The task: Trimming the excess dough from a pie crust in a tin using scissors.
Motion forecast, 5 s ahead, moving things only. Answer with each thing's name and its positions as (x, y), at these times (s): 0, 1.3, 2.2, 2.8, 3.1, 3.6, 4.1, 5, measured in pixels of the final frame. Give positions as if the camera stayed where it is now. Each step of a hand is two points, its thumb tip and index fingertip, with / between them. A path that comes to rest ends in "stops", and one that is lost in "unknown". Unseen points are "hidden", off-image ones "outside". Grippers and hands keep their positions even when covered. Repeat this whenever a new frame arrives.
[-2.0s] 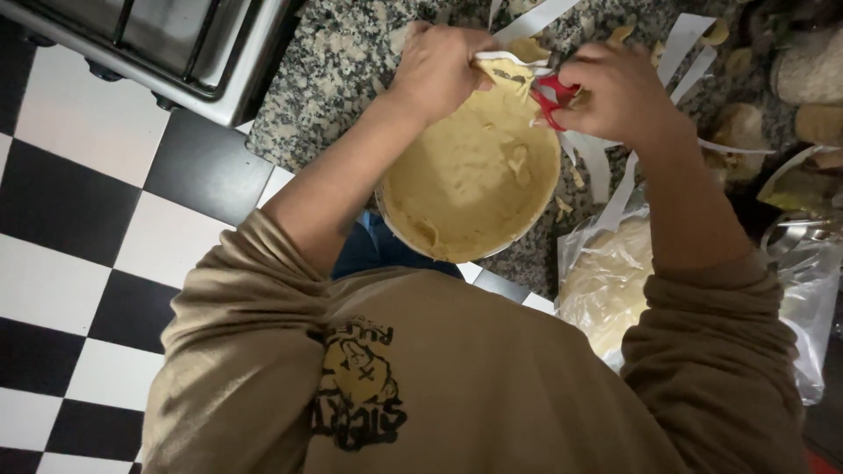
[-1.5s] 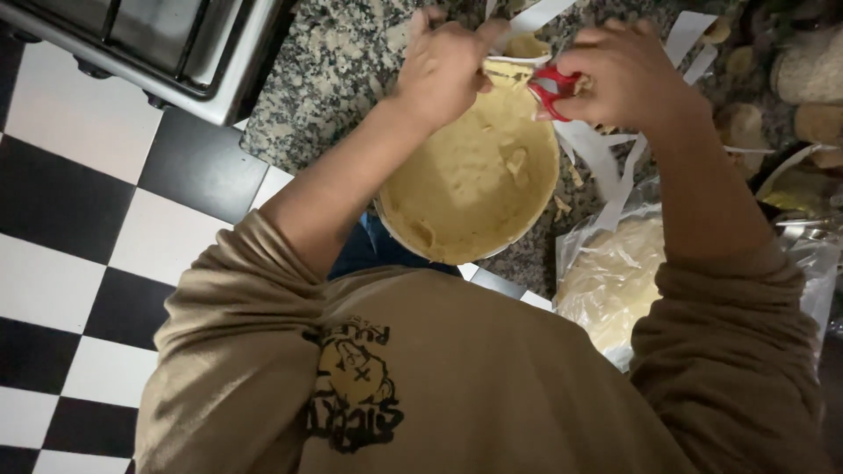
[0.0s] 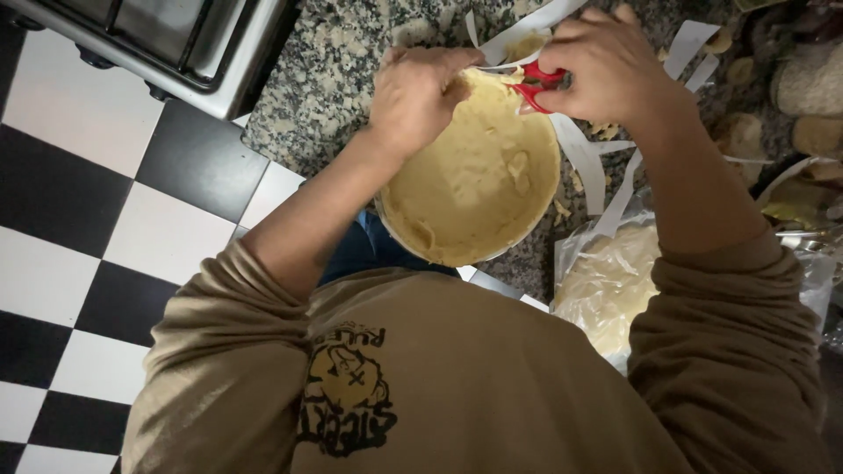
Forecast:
red-handled scissors: (529, 84) (571, 88) (648, 124) (673, 156) (701, 175) stops
parchment strip with dough trimming: (507, 61) (539, 46) (587, 62) (616, 72) stops
left hand: (464, 87)/(477, 59) (508, 51)/(517, 7) unknown
right hand: (542, 108)/(554, 77) (572, 106)/(594, 114) (615, 143)/(638, 133) (578, 175)/(588, 169) (576, 181)/(581, 180) (572, 181)/(577, 182) (582, 179)/(586, 180) (582, 164)/(586, 167)

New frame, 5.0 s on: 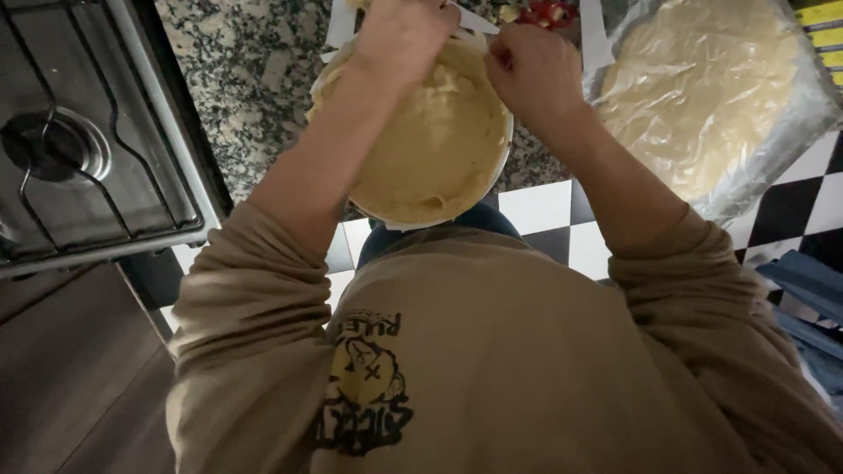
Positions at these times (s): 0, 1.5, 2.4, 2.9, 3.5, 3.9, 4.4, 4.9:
small dough scrap: hidden hidden (518, 104) (493, 109) (531, 62) (506, 60) stops
left hand: (431, 29)/(439, 20) (453, 43)/(467, 35) (380, 127)/(388, 106) (391, 155)/(394, 144) (406, 186)/(411, 177) (431, 241)/(428, 216) (454, 108)/(454, 99) (415, 130)/(424, 115)
right hand: (491, 56)/(501, 55) (478, 76)/(486, 54) (458, 126)/(442, 94) (491, 125)/(497, 103) (541, 59)/(541, 51) (465, 226)/(453, 213) (498, 94)/(495, 84) (489, 147)/(481, 117)

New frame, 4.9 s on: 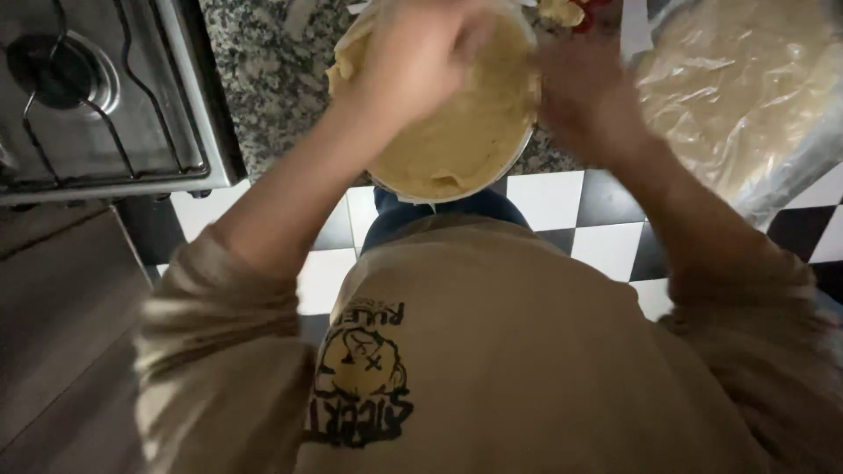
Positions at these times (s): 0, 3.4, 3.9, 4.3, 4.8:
left hand: (454, 84)/(464, 69) (373, 41)/(344, 16) (380, 35)/(363, 10) (376, 33)/(360, 6) (379, 19)/(361, 9)
right hand: (531, 107)/(527, 72) (406, 52)/(401, 13) unknown

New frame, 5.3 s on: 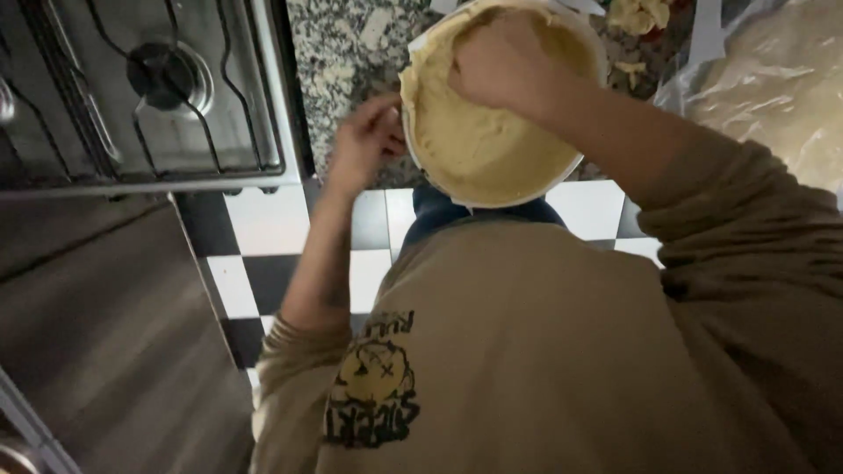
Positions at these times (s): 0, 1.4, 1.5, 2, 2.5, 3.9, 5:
round pie tin lined with dough: (503, 103) (503, 103) (503, 103) (538, 122) (525, 125) (507, 109) (463, 117)
left hand: (390, 118)/(400, 107) (412, 117)/(417, 87) (397, 126)/(408, 99) (442, 171)/(449, 171) (501, 162)/(478, 74) (516, 158)/(525, 76) (467, 149)/(487, 112)
right hand: (454, 79)/(474, 73) (447, 139)/(449, 124) (468, 147)/(469, 134) (505, 223)/(498, 201) (484, 128)/(497, 62) (550, 58)/(578, 23) (671, 35)/(673, 22)

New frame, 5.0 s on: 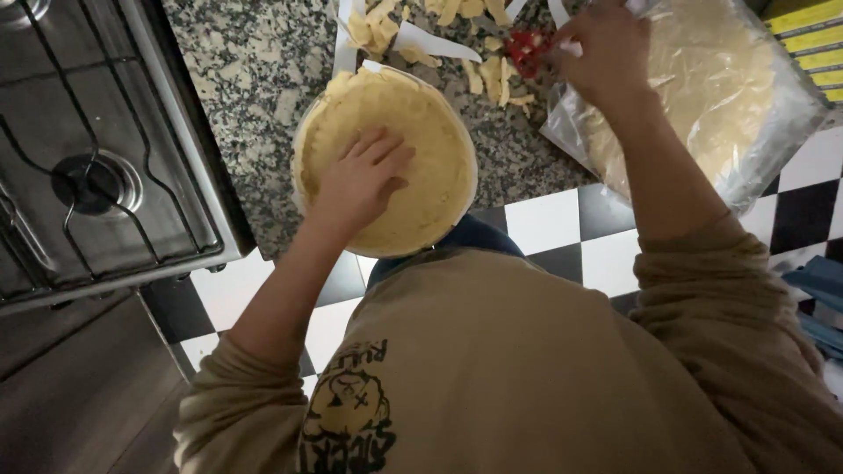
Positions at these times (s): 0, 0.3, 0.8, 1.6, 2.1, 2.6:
red-handled scissors: (524, 49) (534, 47) (541, 57) (451, 156) (428, 173) (448, 194)
left hand: (401, 187)/(410, 151) (412, 185)/(420, 152) (396, 185)/(397, 155) (439, 193)/(439, 158) (461, 220)/(454, 208) (473, 236)/(448, 211)
right hand: (558, 57)/(557, 46) (547, 66)/(559, 44) (575, 69)/(596, 38) (497, 176)/(524, 155) (474, 181)/(494, 149) (491, 194)/(515, 180)

